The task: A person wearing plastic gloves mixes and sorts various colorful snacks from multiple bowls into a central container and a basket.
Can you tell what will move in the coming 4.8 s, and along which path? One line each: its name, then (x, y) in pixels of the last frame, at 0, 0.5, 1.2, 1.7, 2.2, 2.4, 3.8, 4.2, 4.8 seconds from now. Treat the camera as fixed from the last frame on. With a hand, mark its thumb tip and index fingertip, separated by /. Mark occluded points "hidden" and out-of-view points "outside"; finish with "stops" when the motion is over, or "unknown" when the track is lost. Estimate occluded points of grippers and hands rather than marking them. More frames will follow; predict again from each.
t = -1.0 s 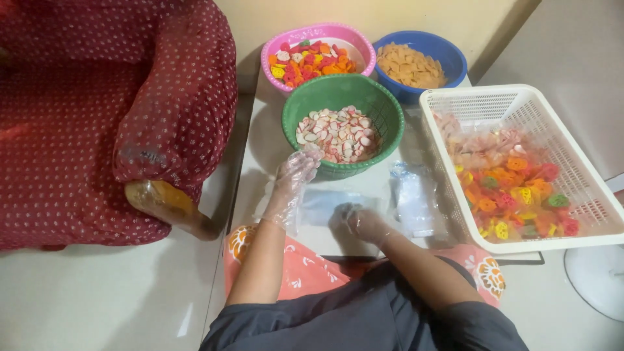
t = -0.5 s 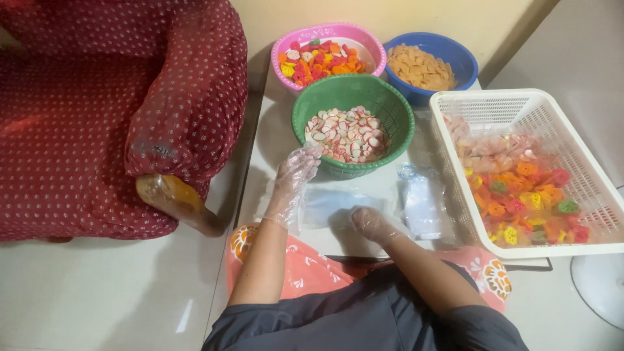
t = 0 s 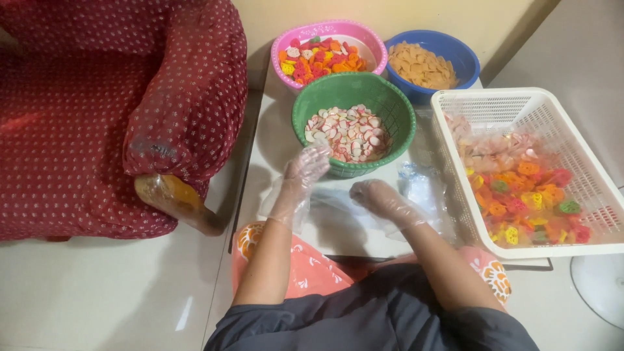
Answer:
small clear plastic bag: (336, 200) (354, 182) (357, 138) (362, 122) (372, 134) (370, 138) (348, 129) (347, 133) (337, 130)
left hand: (325, 161)/(323, 147) (359, 181)/(355, 168) (348, 119)/(361, 118) (352, 109)/(350, 109) (364, 130)/(362, 124) (352, 131)/(354, 127) (340, 118)/(347, 113) (344, 123)/(344, 119) (330, 120)/(329, 112)
right hand: (355, 199)/(352, 195) (364, 174)/(360, 167) (367, 132)/(366, 120) (374, 96)/(375, 90) (385, 122)/(383, 110) (384, 125)/(386, 113) (376, 109)/(377, 109) (369, 111)/(366, 111) (354, 120)/(352, 112)

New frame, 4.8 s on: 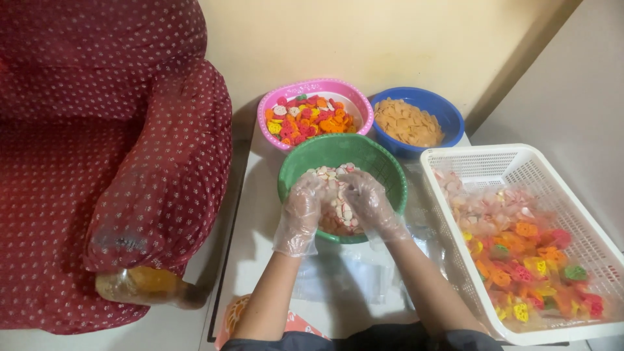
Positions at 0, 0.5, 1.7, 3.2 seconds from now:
handful of pink-edged white crackers: hidden hidden (362, 179) (347, 177)
left hand: (320, 191)/(319, 182) (311, 179)/(308, 175) (317, 192)/(323, 187) (320, 192)/(318, 187)
right hand: (346, 192)/(343, 183) (316, 235)/(317, 224) (351, 196)/(350, 183) (356, 188)/(351, 192)

